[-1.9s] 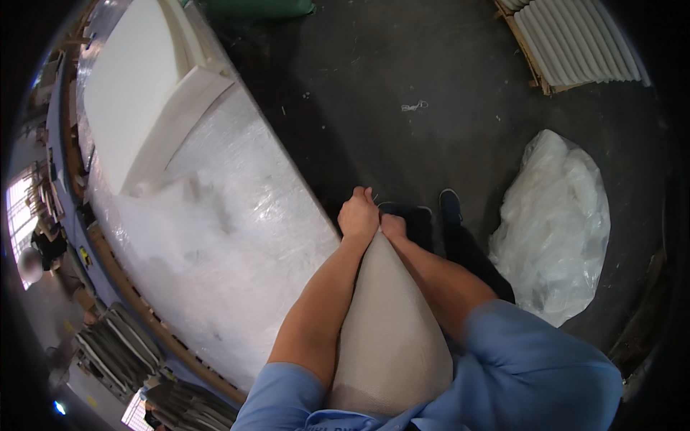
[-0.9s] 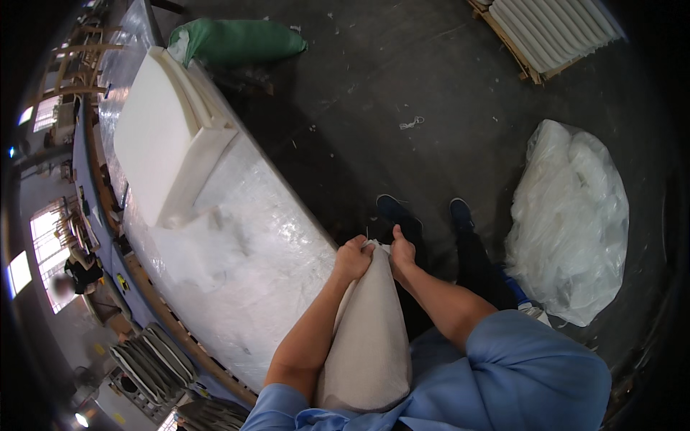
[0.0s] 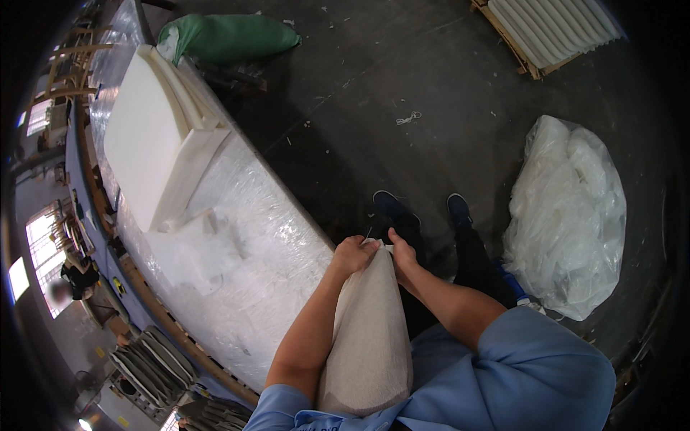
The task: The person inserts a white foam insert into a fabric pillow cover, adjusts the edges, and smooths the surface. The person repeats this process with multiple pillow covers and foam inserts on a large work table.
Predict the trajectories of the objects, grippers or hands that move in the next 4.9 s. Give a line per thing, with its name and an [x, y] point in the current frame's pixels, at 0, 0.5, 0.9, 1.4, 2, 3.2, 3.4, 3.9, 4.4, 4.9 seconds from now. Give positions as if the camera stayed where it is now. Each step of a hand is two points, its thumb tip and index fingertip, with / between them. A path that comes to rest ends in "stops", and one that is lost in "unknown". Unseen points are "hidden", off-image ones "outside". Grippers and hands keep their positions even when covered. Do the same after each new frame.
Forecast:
beige fabric-covered foam cushion: [368, 334] [370, 337] [378, 337] [400, 332] [406, 337] [359, 338] [362, 326] [351, 321] [355, 316] [362, 328]
left hand: [376, 244]/[359, 239] [376, 235]/[370, 234] [378, 223]/[373, 225] [380, 221]/[377, 219] [376, 217]/[371, 217] [385, 370]/[381, 321] [413, 404]/[392, 336] [358, 395]/[334, 361] [371, 385]/[347, 353] [366, 378]/[334, 351]
right hand: [390, 228]/[385, 244] [395, 227]/[391, 242] [384, 232]/[388, 242] [391, 238]/[392, 242] [384, 239]/[385, 244] [373, 231]/[374, 241] [375, 228]/[376, 238] [377, 230]/[374, 243] [381, 226]/[376, 243] [391, 232]/[393, 237]

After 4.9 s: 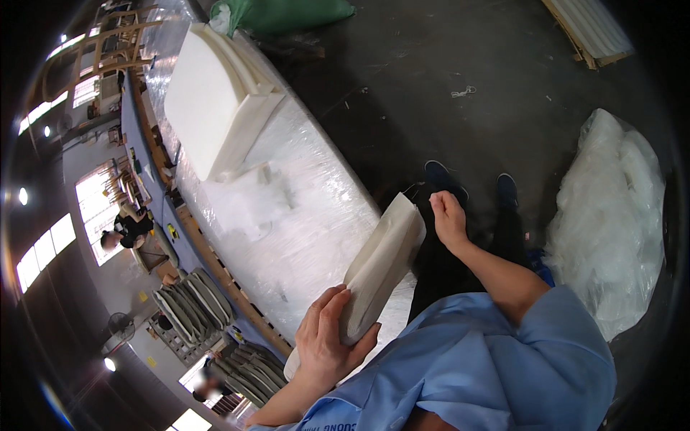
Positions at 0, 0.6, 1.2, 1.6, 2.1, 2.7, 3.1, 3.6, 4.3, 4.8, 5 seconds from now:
beige fabric-covered foam cushion: [377, 275] [368, 285] [361, 291] [360, 290] [366, 295] [378, 295] [385, 301] [382, 291] [372, 282] [381, 294] [382, 294]
left hand: [373, 325]/[346, 290] [377, 341]/[336, 299] [350, 319]/[331, 300] [348, 318]/[339, 307] [381, 352]/[354, 308] [371, 316]/[376, 290] [370, 297]/[377, 278] [361, 288]/[367, 273] [365, 318]/[343, 293] [367, 321]/[369, 297] [372, 312]/[376, 292]
right hand: [430, 196]/[433, 201] [373, 340]/[346, 300] [357, 326]/[340, 289] [360, 328]/[355, 293] [367, 332]/[368, 302] [403, 336]/[393, 308] [396, 277]/[393, 282] [415, 319]/[397, 273] [369, 310]/[364, 272] [377, 285]/[388, 281] [388, 284]/[395, 282]

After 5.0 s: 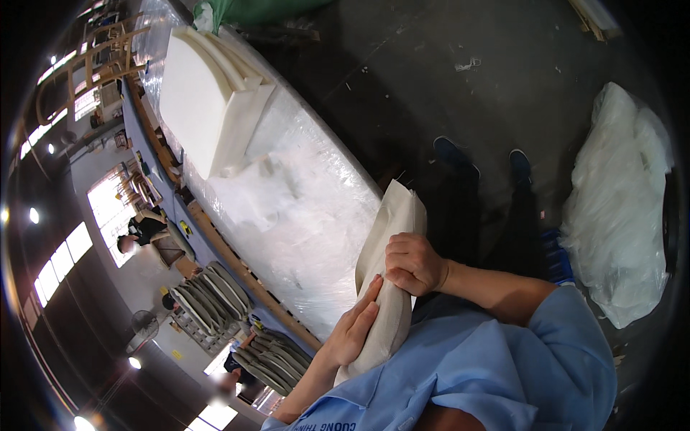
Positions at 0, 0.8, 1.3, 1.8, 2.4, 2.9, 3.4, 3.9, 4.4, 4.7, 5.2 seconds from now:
beige fabric-covered foam cushion: [385, 282] [388, 270] [389, 271] [392, 275] [394, 278] [387, 272] [383, 274] [387, 262] [384, 266] [381, 278] [379, 269]
left hand: [373, 303]/[379, 281] [392, 211]/[386, 197] [399, 190]/[396, 190] [409, 179]/[407, 184] [421, 166]/[420, 173] [414, 169]/[414, 172] [419, 172]/[430, 162] [391, 158]/[407, 149] [390, 161]/[403, 150] [408, 168]/[411, 154] [409, 198]/[405, 182]
right hand: [387, 276]/[396, 272] [426, 185]/[417, 189] [423, 193]/[418, 204] [429, 189]/[422, 203] [430, 191]/[421, 211] [441, 201]/[425, 208] [443, 190]/[423, 196] [470, 177]/[458, 181] [461, 185]/[449, 188] [431, 192]/[426, 192] [429, 190]/[419, 198]

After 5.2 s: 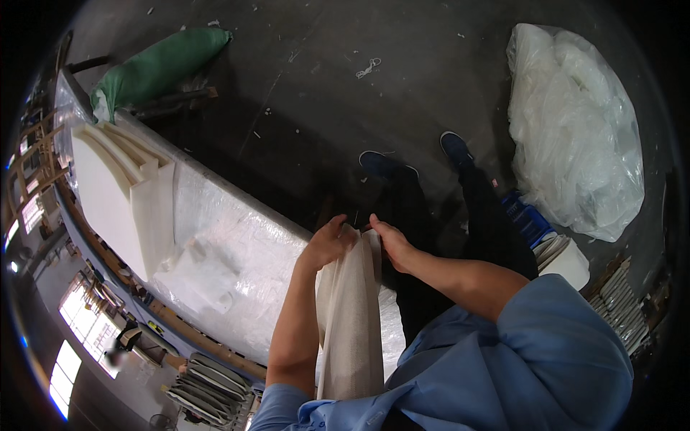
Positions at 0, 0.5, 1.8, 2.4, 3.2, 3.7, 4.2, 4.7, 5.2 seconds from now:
beige fabric-covered foam cushion: [350, 318] [351, 320] [354, 327] [344, 331] [346, 367] [335, 409] [307, 414] [276, 404] outside
left hand: [354, 231]/[344, 215] [359, 229]/[357, 235] [342, 280]/[337, 260] [337, 416]/[297, 404] [364, 400]/[325, 405] [358, 408]/[316, 407] [301, 421]/[302, 412] [312, 429]/[306, 418] outside/[396, 427]
right hand: [372, 215]/[365, 226] [367, 217]/[365, 229] [360, 214]/[363, 227] [372, 201]/[380, 212] [341, 271]/[333, 268] [342, 247]/[349, 248] [320, 256]/[342, 260] [257, 275]/[294, 284] [202, 371]/[219, 371]

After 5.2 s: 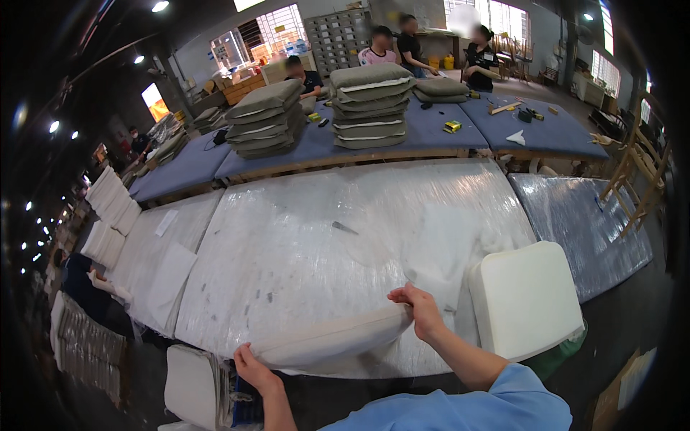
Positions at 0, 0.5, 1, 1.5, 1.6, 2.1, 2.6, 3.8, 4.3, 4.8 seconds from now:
beige fabric-covered foam cushion: [332, 339] [326, 357] [327, 364] [325, 361] [328, 359] [322, 362] [324, 354] [324, 370] [355, 346] [354, 348]
left hand: [236, 346]/[246, 345] [241, 373]/[258, 364] [254, 390]/[262, 370] [282, 391]/[261, 372] [284, 386]/[264, 367] [251, 367]/[262, 364] [262, 375]/[275, 362] [338, 377]/[333, 385] [338, 385]/[336, 384] [345, 381]/[339, 380]
right hand: [406, 285]/[392, 296] [378, 301]/[378, 304] [389, 293]/[389, 299] [387, 288]/[386, 300] [391, 288]/[390, 298] [295, 382]/[282, 348] [297, 386]/[281, 362] [328, 362]/[297, 359] [301, 362]/[295, 361] [322, 382]/[324, 379]

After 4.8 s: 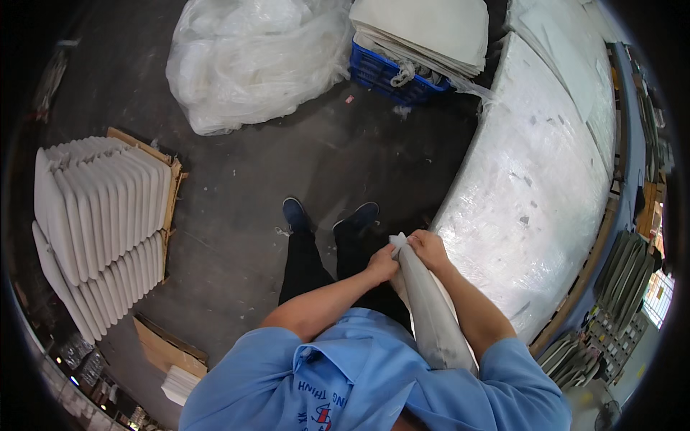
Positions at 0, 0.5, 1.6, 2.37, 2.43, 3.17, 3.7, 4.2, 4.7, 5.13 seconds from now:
beige fabric-covered foam cushion: [433, 310] [430, 320] [421, 316] [395, 332] [395, 334] [416, 330] [414, 332] [398, 334] [380, 338] [381, 318]
left hand: [397, 265]/[397, 248] [385, 278]/[394, 264] [374, 246]/[374, 244] [371, 238]/[376, 248] [368, 250]/[371, 259] [389, 260]/[400, 270] [383, 254]/[387, 257] [390, 247]/[388, 255] [390, 244]/[385, 247] [395, 240]/[386, 240]
right hand: [409, 240]/[410, 239] [407, 256]/[410, 258] [386, 225]/[396, 240] [382, 228]/[388, 234] [381, 232]/[386, 236] [391, 236]/[396, 241] [392, 241]/[396, 245] [390, 242]/[392, 246] [390, 241]/[391, 244] [395, 236]/[395, 240]

